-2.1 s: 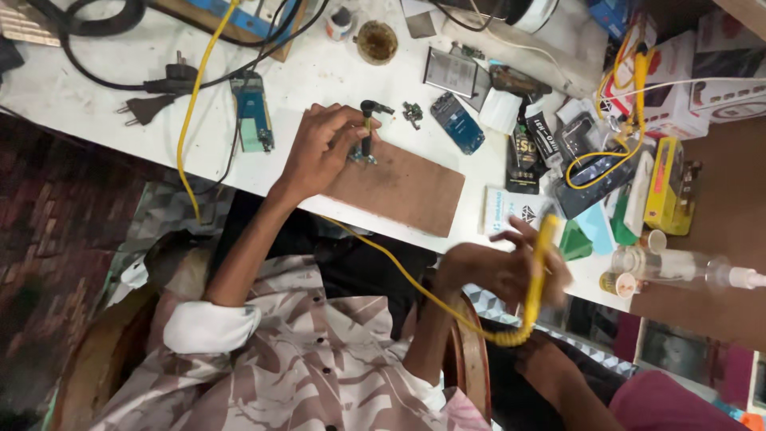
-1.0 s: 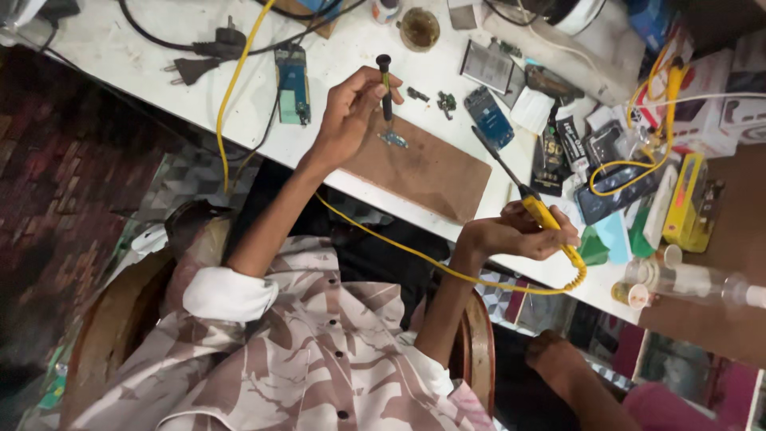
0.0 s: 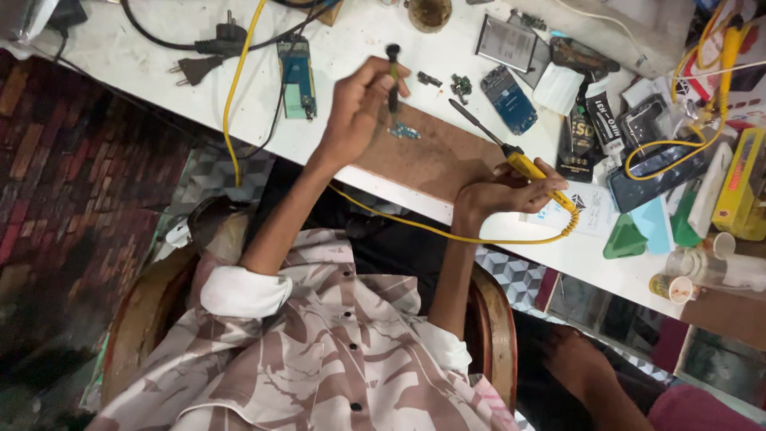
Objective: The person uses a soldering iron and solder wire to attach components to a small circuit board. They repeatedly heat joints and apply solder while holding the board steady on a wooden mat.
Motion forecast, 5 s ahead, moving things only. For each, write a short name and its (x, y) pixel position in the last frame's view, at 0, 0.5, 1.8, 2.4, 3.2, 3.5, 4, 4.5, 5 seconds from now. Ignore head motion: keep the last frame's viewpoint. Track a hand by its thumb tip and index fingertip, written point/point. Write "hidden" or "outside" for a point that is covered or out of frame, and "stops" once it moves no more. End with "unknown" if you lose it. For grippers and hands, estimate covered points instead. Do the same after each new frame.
black and yellow precision screwdriver: (393, 79) (397, 86) (402, 102) (397, 92) (399, 93) (401, 99) (403, 94) (405, 94) (407, 102)
small blue circuit board: (406, 132) (410, 137) (404, 142) (412, 147) stops
left hand: (389, 75)/(406, 77) (394, 81)/(409, 83) (394, 100)/(408, 99) (396, 90)/(403, 96) (401, 94)/(405, 101) (401, 95)/(407, 101) (401, 92)/(412, 96) stops
right hand: (568, 185)/(539, 161) (566, 188)/(535, 165) (560, 182)/(535, 159) (555, 178)/(534, 159) (556, 180)/(534, 159) (552, 177)/(534, 160) (559, 178)/(534, 152) (561, 170)/(527, 156) (558, 172)/(526, 157)

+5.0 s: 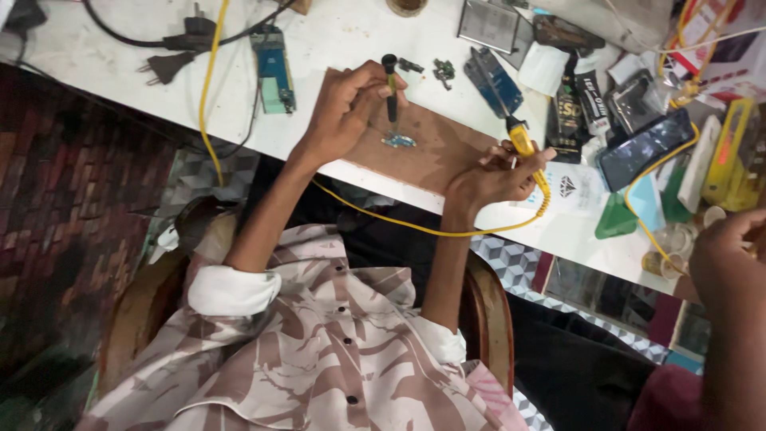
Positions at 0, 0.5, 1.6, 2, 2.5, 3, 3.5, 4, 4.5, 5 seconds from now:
yellow soldering iron: (519, 136) (520, 135) (545, 134) (542, 135) (529, 142) (528, 130) (538, 146) (528, 134) (521, 129) (523, 124)
left hand: (384, 82)/(399, 85) (382, 86)/(393, 88) (385, 87)/(393, 90) (389, 97)/(396, 105) (392, 84)/(399, 88) (388, 83)/(398, 83) (388, 80)/(399, 81) (387, 80)/(401, 82) (386, 87)/(402, 86) (391, 94)/(403, 96)
right hand: (551, 154)/(519, 141) (553, 156)/(520, 140) (543, 157)/(540, 143) (544, 157)/(539, 141) (544, 162)/(534, 149) (554, 158)/(530, 144) (577, 164)/(540, 157) (565, 149)/(529, 141) (560, 140)/(525, 135) (560, 140)/(524, 139)

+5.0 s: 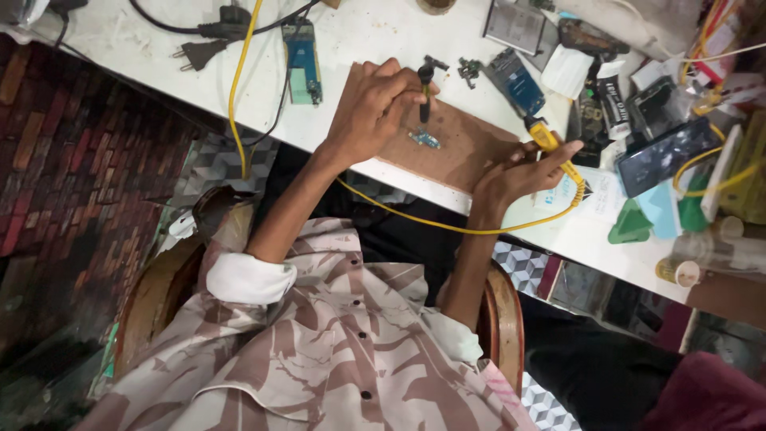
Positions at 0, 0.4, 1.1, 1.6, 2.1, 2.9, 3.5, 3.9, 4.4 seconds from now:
yellow soldering iron: (541, 134) (513, 81) (491, 52) (487, 53) (603, 171) (532, 159) (518, 159) (521, 160) (566, 169)
black and yellow precision screwdriver: (425, 95) (424, 109) (427, 118) (420, 119) (415, 115) (420, 100) (419, 106) (420, 105) (403, 91)
left hand: (415, 98)/(426, 101) (406, 113)/(422, 114) (411, 117)/(429, 116) (400, 119)/(416, 111) (399, 108)/(418, 104) (409, 99)/(417, 101) (411, 101)/(423, 99) (408, 103)/(420, 101) (401, 87)/(403, 91)
right hand: (578, 151)/(542, 148) (539, 104)/(528, 93) (492, 62)/(492, 43) (494, 71)/(496, 51) (618, 207)/(599, 172) (594, 175)/(563, 169) (572, 158)/(537, 161) (582, 167)/(546, 166) (608, 186)/(567, 170)

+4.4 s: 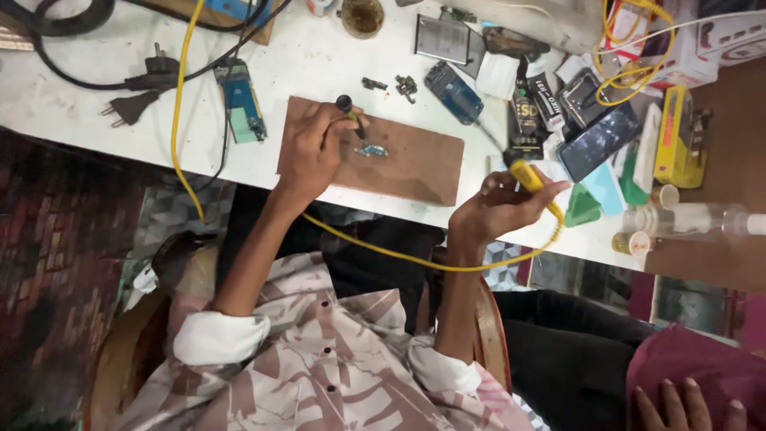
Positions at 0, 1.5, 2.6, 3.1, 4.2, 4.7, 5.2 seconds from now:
yellow soldering iron: (523, 172) (460, 144) (448, 144) (443, 145) (429, 64) (429, 61) (484, 187)
black and yellow precision screwdriver: (353, 117) (370, 124) (371, 124) (370, 125) (366, 127) stops
left hand: (350, 114)/(353, 117) (360, 120)/(362, 119) (357, 127)/(368, 122) (357, 130)/(370, 123) (355, 136)/(368, 136) (351, 133)/(360, 133) (352, 130)/(359, 131)
right hand: (564, 185)/(525, 174) (488, 111)/(482, 136) (462, 131)/(465, 135) (452, 143)/(455, 141) (440, 83)/(442, 64) (439, 90)/(432, 74) (523, 195)/(521, 184)

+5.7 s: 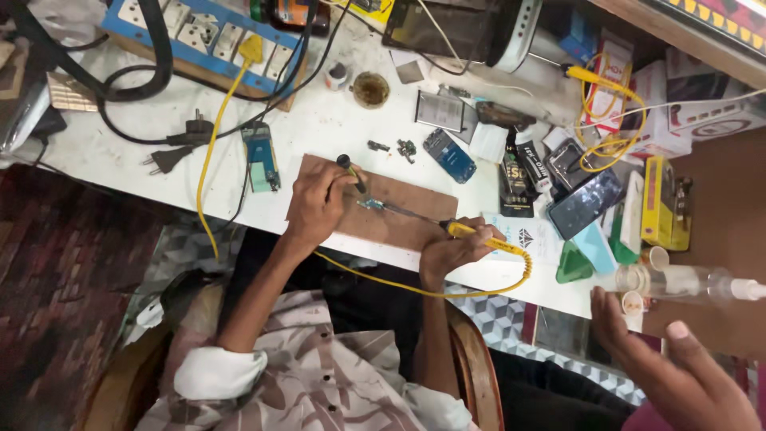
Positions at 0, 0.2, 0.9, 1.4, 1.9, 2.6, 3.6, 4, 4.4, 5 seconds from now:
yellow soldering iron: (457, 229) (454, 215) (432, 193) (463, 205) stops
right hand: (491, 211)/(474, 211) (486, 214)/(473, 212) (443, 189)/(442, 190) (496, 206)/(486, 202) (497, 205)/(491, 197) (502, 203)/(496, 198) (501, 203)/(491, 203) (502, 202)/(492, 199) (503, 203)/(493, 201) (477, 199)/(496, 188)

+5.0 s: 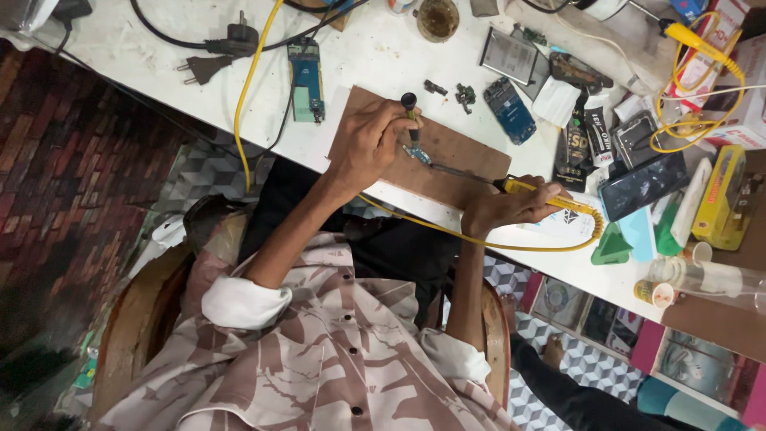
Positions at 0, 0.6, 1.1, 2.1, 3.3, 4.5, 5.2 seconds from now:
yellow soldering iron: (515, 187) (515, 186) (516, 181) (494, 166) (500, 177) (535, 90) (505, 72)
right hand: (528, 179)/(557, 171) (551, 187)/(553, 181) (558, 179)/(549, 174) (493, 169)/(503, 165) (483, 197)/(493, 187) (539, 107)/(539, 90) (507, 85)/(511, 63)

